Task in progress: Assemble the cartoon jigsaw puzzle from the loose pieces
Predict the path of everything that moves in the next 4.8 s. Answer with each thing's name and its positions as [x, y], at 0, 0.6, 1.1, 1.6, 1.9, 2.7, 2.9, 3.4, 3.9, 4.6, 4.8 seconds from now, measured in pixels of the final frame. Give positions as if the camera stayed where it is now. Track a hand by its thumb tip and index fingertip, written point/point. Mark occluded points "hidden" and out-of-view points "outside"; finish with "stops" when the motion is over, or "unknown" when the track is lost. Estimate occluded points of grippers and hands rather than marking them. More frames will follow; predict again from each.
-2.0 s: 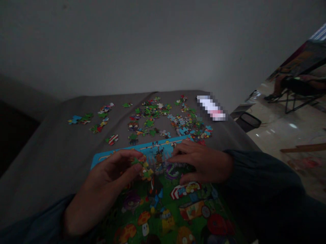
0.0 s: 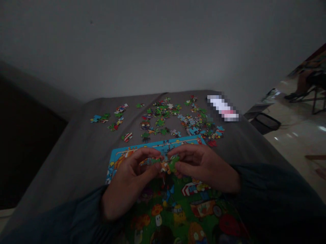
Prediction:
green and orange joined puzzle pieces: [167, 165] [166, 167] [167, 164] [168, 163] [170, 181] [169, 171] [169, 169] [164, 170] [173, 174] [199, 242] [199, 240]
left hand: [166, 164]/[160, 157] [164, 166]/[162, 155] [163, 164]/[168, 155] [166, 168]/[171, 160] [180, 185]/[189, 180] [167, 165]/[167, 165] [167, 165]/[167, 166] [171, 174]/[164, 163] [173, 181]/[172, 170] outside/[194, 240] outside
right hand: [174, 169]/[167, 156] [172, 173]/[171, 165] [176, 166]/[170, 163] [178, 165]/[166, 158] [170, 187]/[158, 158] [171, 184]/[160, 164] [171, 181]/[159, 162] [174, 177]/[165, 172] [177, 181]/[175, 181] outside outside

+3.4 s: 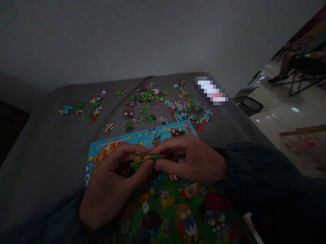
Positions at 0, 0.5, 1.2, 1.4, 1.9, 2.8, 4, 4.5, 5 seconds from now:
green and orange joined puzzle pieces: [147, 160] [155, 164] [184, 224] [185, 221] [175, 216] [173, 206] [172, 210] hidden hidden
left hand: [154, 164]/[147, 153] [156, 171]/[155, 159] [171, 237]/[179, 223] [171, 242]/[172, 231] [170, 232]/[175, 209] [165, 211]/[166, 215] [161, 211]/[161, 209] [108, 139]/[114, 139] [107, 135]/[113, 136]
right hand: [157, 166]/[147, 163] [161, 170]/[158, 170] [203, 230]/[201, 230] [199, 228]/[198, 226] [184, 228]/[186, 221] [178, 214]/[179, 209] outside/[179, 231] [172, 105]/[167, 99] unknown

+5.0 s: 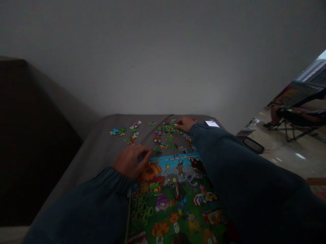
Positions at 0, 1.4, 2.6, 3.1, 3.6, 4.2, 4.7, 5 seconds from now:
mostly white puzzle piece: hidden [196, 191] [148, 238] outside outside outside outside outside
left hand: [151, 154]/[150, 155] [165, 206]/[170, 168] [158, 196]/[165, 168] [159, 199]/[165, 167] [160, 202]/[165, 167] stops

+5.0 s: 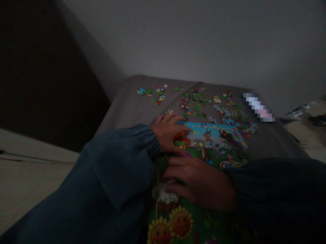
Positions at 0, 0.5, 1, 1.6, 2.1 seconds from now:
dark multicolored puzzle piece: [184, 104] [184, 104] [185, 100] [192, 118] [169, 209]
right hand: [166, 192]/[162, 185] [165, 186]/[162, 182] [190, 101]/[187, 97] [191, 122]/[189, 117] [177, 210]/[165, 217]

